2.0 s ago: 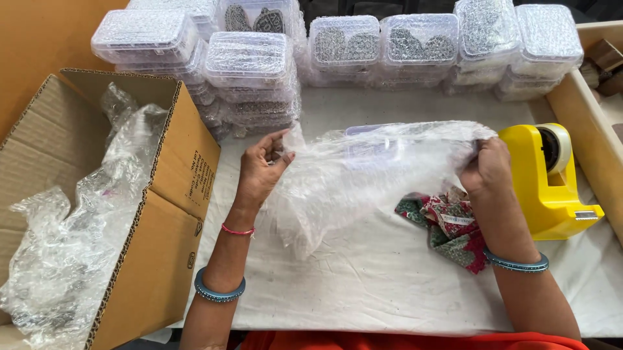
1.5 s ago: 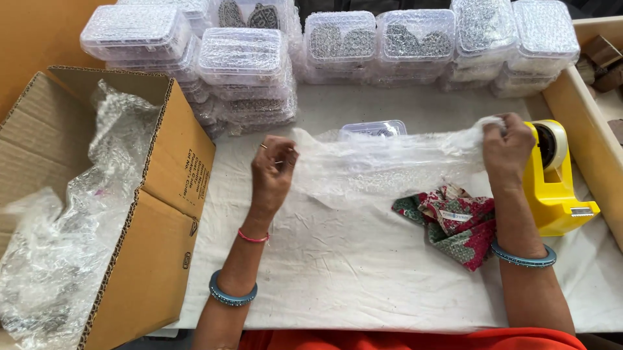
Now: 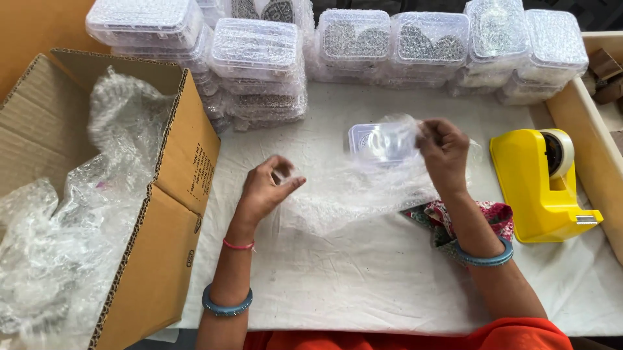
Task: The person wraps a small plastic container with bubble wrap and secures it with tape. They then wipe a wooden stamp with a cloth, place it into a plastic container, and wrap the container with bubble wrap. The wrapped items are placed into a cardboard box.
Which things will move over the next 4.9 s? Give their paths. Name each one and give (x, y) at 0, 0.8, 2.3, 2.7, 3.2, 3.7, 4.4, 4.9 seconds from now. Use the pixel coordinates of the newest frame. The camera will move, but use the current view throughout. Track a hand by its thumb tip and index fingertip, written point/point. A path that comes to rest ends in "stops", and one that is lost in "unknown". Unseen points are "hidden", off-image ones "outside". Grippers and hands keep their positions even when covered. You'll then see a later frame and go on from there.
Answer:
clear bubble wrap sheet: (360, 185) (369, 191) (339, 187) (338, 188) (330, 185) (367, 167) (430, 160) (395, 158)
left hand: (306, 180)/(295, 171) (318, 184)/(317, 187) (293, 159)/(295, 182) (285, 156)/(288, 177) (276, 153)/(289, 167) (278, 119)/(291, 131) (299, 71)/(305, 98) (303, 107)/(301, 119)
right hand: (417, 128)/(414, 131) (407, 135)/(404, 139) (387, 151)/(374, 148) (363, 170)/(370, 157) (382, 165)/(380, 147) (458, 120)/(459, 129) (555, 81)/(560, 75) (480, 97)/(479, 103)

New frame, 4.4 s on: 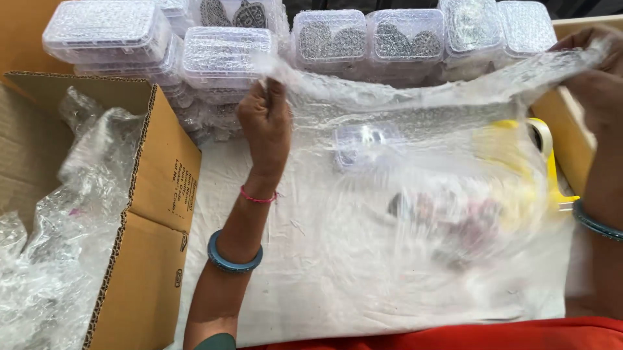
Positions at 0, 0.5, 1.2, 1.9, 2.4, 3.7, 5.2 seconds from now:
clear bubble wrap sheet: (419, 160) (384, 157) (372, 158) (390, 170) (364, 174) (374, 160) (371, 158)
left hand: (281, 76)/(289, 103) (289, 110)/(287, 122) (294, 119)/(290, 131) (378, 159)/(372, 121) (318, 229)/(295, 225) (345, 134)/(337, 113) (350, 170)/(342, 116)
right hand: (539, 76)/(544, 70) (467, 93)/(466, 99) (389, 149)/(392, 144) (369, 180)/(366, 128) (369, 179)/(372, 122) (403, 130)/(400, 125) (380, 178)/(390, 112)

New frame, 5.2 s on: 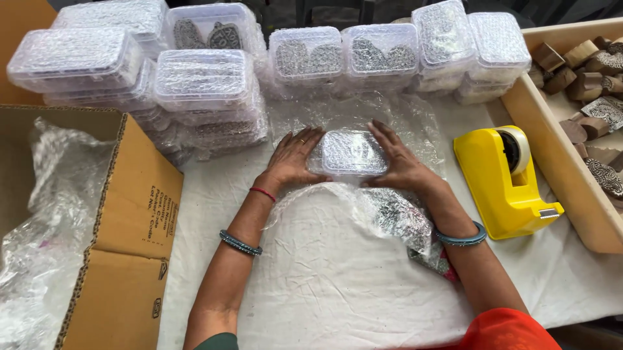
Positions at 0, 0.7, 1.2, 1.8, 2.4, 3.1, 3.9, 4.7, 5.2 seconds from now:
clear bubble wrap sheet: (352, 170) (346, 185) (348, 161) (351, 165) (343, 164) (346, 189) (355, 197) (345, 191) (351, 191)
small clear plastic container: (352, 154) (336, 181) stops
red and green patterned cloth: (417, 233) (417, 233) (417, 233) (499, 242) (521, 256) stops
left hand: (332, 183)/(321, 129) (265, 141)/(289, 153) (283, 192)/(264, 170) (277, 214)/(276, 186) (318, 218)/(344, 198) (325, 226)/(314, 189) (250, 190)/(261, 180) (285, 173)/(260, 140) (288, 176)/(282, 180)
right hand: (361, 190)/(367, 124) (391, 137)/(376, 154) (444, 174)/(446, 150) (515, 263)/(515, 226) (387, 219)/(404, 188) (394, 228)/(390, 195) (486, 177)/(484, 156) (347, 173)/(349, 144) (345, 174)/(347, 146)

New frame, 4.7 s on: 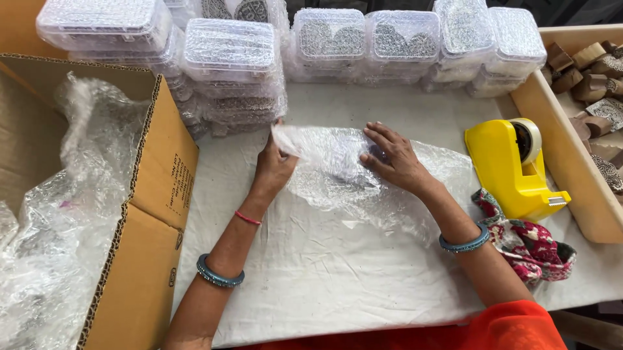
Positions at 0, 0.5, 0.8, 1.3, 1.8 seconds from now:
left hand: (303, 154)/(280, 120) (302, 159)/(296, 163) (274, 154)/(279, 153) (277, 171)/(279, 162) (250, 139)/(256, 123)

